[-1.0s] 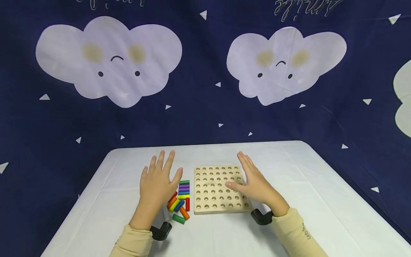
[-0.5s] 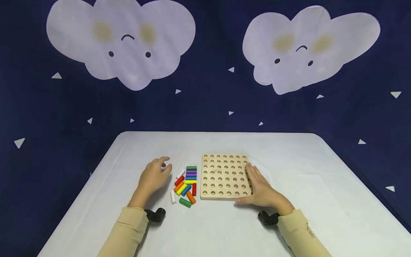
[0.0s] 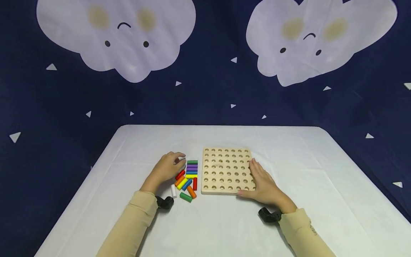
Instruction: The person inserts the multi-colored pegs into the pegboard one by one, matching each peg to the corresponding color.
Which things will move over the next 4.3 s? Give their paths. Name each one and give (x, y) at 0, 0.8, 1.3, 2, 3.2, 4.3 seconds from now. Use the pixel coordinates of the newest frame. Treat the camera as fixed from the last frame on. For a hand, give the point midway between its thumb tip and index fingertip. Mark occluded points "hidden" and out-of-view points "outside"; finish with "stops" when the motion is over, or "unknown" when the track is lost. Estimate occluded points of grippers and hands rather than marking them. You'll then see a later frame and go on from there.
green peg: (193, 162) hidden hidden (196, 152) (215, 142) (213, 145)
left hand: (186, 159) (197, 163) (196, 163) (198, 155) (216, 145) (215, 147)

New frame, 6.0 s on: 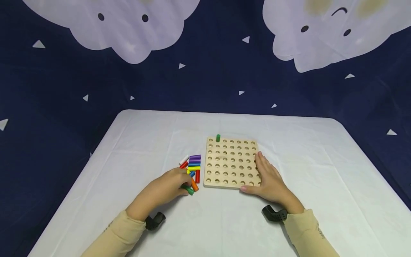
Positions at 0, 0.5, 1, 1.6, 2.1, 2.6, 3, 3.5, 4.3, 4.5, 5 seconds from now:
green peg: (189, 190) (190, 190) (190, 185) (200, 150) (209, 135) (211, 135) stops
left hand: (190, 193) (190, 194) (191, 189) (202, 155) (211, 138) (213, 138) (213, 139) (213, 139) (203, 145) (200, 152) (198, 157)

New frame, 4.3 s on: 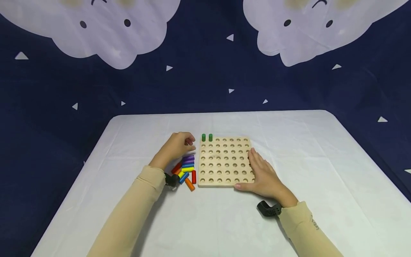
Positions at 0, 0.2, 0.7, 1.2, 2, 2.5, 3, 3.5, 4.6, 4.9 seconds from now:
purple peg: (189, 156) (189, 156) (190, 158) (193, 157) (198, 145) (208, 139) (210, 139) stops
left hand: (196, 145) (193, 153) (191, 158) (194, 159) (200, 148) (209, 141) (211, 142) (213, 144) (201, 144) (195, 152)

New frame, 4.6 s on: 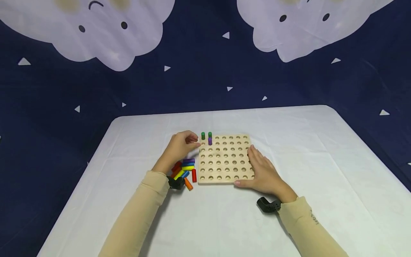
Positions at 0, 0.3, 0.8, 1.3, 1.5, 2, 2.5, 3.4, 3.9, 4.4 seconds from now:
purple peg: (189, 161) (189, 161) (190, 160) (193, 156) (193, 155) (191, 145) (198, 136) (202, 139) stops
left hand: (200, 142) (194, 150) (192, 158) (194, 159) (195, 157) (194, 146) (200, 137) (204, 140) (204, 140) (190, 153)

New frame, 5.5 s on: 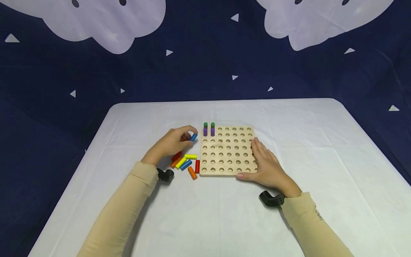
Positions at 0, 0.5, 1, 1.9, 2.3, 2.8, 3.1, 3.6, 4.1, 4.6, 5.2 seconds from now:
blue peg: (194, 137) (205, 133) (213, 134) (213, 137) stops
blue peg: (186, 165) (186, 165) (186, 165) (186, 165) (186, 165) (186, 165) (186, 165) (188, 163) (190, 162) (194, 145) (201, 132)
left hand: (196, 139) (207, 135) (215, 136) (214, 139) (208, 137) (189, 153) (188, 163) (187, 168) (189, 165) (195, 146) (204, 133)

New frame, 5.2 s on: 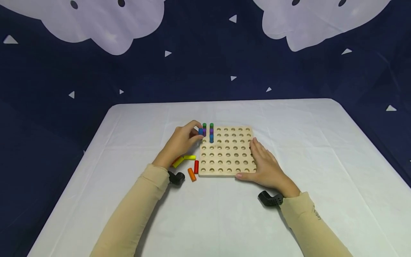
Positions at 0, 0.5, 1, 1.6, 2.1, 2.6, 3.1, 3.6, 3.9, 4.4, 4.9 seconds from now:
yellow peg: (190, 157) (190, 157) (190, 157) (190, 157) (190, 157) (190, 157) (193, 152) (197, 146) (202, 142) (209, 140) (211, 143)
left hand: (203, 133) (207, 136) (207, 138) (207, 139) (198, 142) (191, 156) (195, 153) (199, 146) (204, 144) (211, 142) (214, 145)

